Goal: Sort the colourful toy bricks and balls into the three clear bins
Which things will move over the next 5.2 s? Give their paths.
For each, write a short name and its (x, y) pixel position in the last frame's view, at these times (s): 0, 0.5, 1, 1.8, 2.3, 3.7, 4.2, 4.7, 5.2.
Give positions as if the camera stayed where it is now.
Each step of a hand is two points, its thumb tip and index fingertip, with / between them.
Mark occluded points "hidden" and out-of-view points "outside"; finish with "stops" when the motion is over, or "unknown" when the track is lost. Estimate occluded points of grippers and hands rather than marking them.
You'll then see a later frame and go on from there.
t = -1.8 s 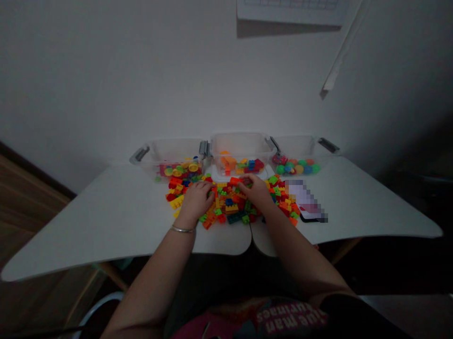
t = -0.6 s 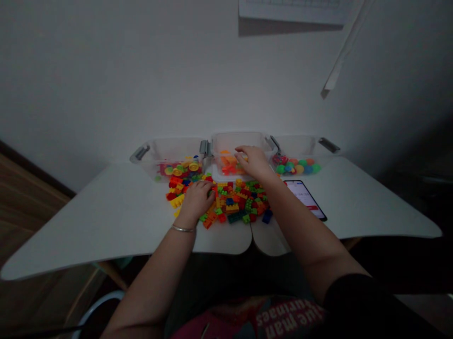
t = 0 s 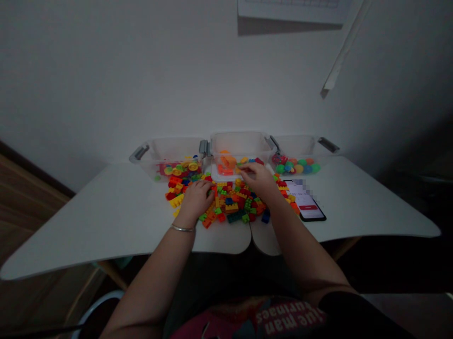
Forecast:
yellow toy brick: hidden (240, 180) (240, 181) (248, 149) (237, 158) (237, 166) stops
small blue toy brick: (229, 201) (229, 201) (229, 201) (229, 201) (229, 201) (229, 201) (230, 199) (244, 184) (253, 153)
right hand: (242, 172)/(237, 170) (241, 183)/(238, 177) (238, 183)/(235, 179) (253, 151)/(251, 148) (237, 152)/(233, 153) (233, 194)/(230, 191) (230, 201)/(225, 193) (240, 186)/(238, 184) (252, 154)/(246, 138)

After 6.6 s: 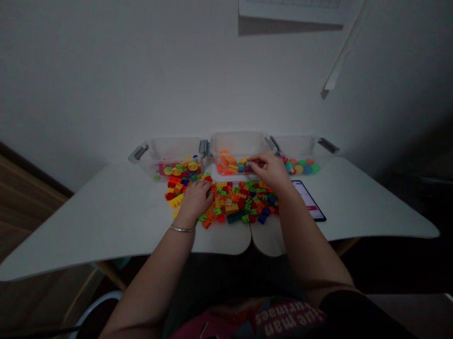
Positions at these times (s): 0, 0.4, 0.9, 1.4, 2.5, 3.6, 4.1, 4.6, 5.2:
small orange toy piece: hidden hidden hidden hidden hidden hidden (232, 190) (214, 175) (176, 157)
left hand: (212, 191)/(214, 186) (213, 191)/(214, 187) (213, 191)/(214, 186) (213, 191)/(215, 187) (213, 191)/(215, 187) (224, 192)/(227, 185) (234, 195)/(235, 193) (217, 176)/(217, 176) (178, 157)/(175, 158)
right hand: (250, 163)/(246, 162) (253, 196)/(253, 197) (250, 196)/(251, 196) (251, 195)/(251, 195) (250, 199)/(251, 196) (238, 194)/(235, 191) (237, 194)/(232, 190) (243, 194)/(238, 187) (244, 196)/(238, 190)

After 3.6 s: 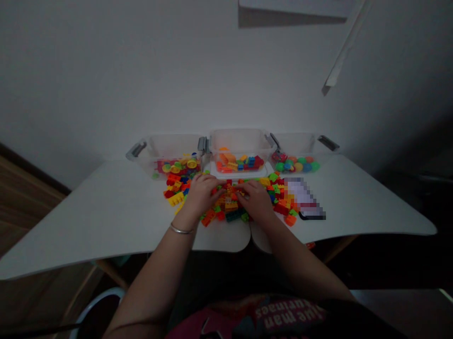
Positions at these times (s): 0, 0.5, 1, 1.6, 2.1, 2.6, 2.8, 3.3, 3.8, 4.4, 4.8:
small orange toy piece: hidden (231, 189) (213, 173) (173, 154) hidden hidden hidden hidden hidden hidden hidden
red toy brick: (168, 194) (168, 194) (168, 194) (168, 194) (168, 194) (167, 190) (169, 188) (167, 187) (171, 182) hidden hidden
left hand: (223, 190)/(226, 183) (233, 193)/(234, 191) (216, 174)/(216, 174) (176, 155)/(173, 155) (158, 158)/(161, 152) (175, 188)/(170, 185) (180, 190)/(171, 183) (173, 188)/(173, 186) (179, 185)/(180, 187) (201, 191)/(198, 180) unknown

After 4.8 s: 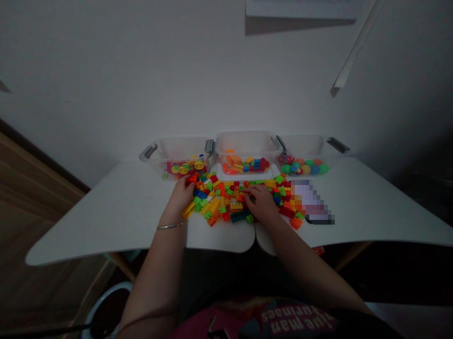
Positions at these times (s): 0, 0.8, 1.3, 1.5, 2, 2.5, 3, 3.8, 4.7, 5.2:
dark blue toy brick: hidden hidden hidden hidden hidden hidden (274, 195) (277, 196) (275, 167) (253, 150)
right hand: (246, 195)/(241, 193) (246, 194)/(241, 192) (250, 183)/(243, 185) (255, 184)/(250, 183) (263, 201)/(260, 191) (274, 192)/(270, 184) (278, 198)/(272, 190) (275, 199)/(271, 192) (279, 166)/(277, 164) (259, 150)/(252, 149)

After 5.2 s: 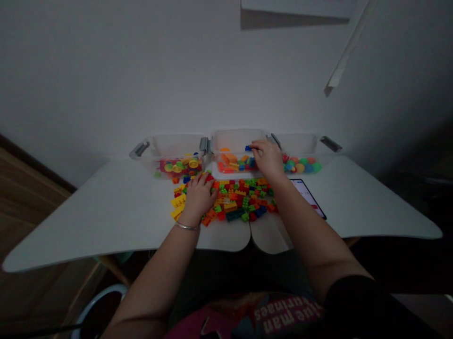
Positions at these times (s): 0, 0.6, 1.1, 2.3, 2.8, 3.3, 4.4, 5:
dark blue toy brick: (249, 148) (237, 164) stops
long yellow toy brick: (263, 181) (263, 181) (263, 181) (258, 176) (279, 152) (256, 143) (246, 161) (246, 161)
right hand: (255, 148)/(248, 147) (251, 152)/(246, 150) (268, 177)/(265, 171) (259, 179)/(258, 172) (278, 157)/(283, 156) (265, 145)/(256, 143) (261, 159)/(254, 154) (259, 192)/(256, 190)

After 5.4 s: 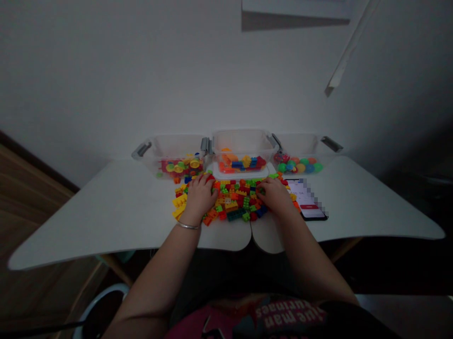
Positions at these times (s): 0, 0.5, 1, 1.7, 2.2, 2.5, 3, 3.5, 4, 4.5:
small orange toy brick: hidden hidden (261, 188) (262, 149) (259, 149) (258, 150) hidden hidden hidden hidden
right hand: (258, 191)/(256, 190) (258, 191)/(257, 190) (258, 190)/(256, 187) (262, 152)/(260, 146) (259, 149)/(252, 144) (254, 148)/(251, 149) (252, 150)/(249, 153) (250, 180)/(246, 177) (266, 198)/(264, 191) (265, 199)/(271, 186)

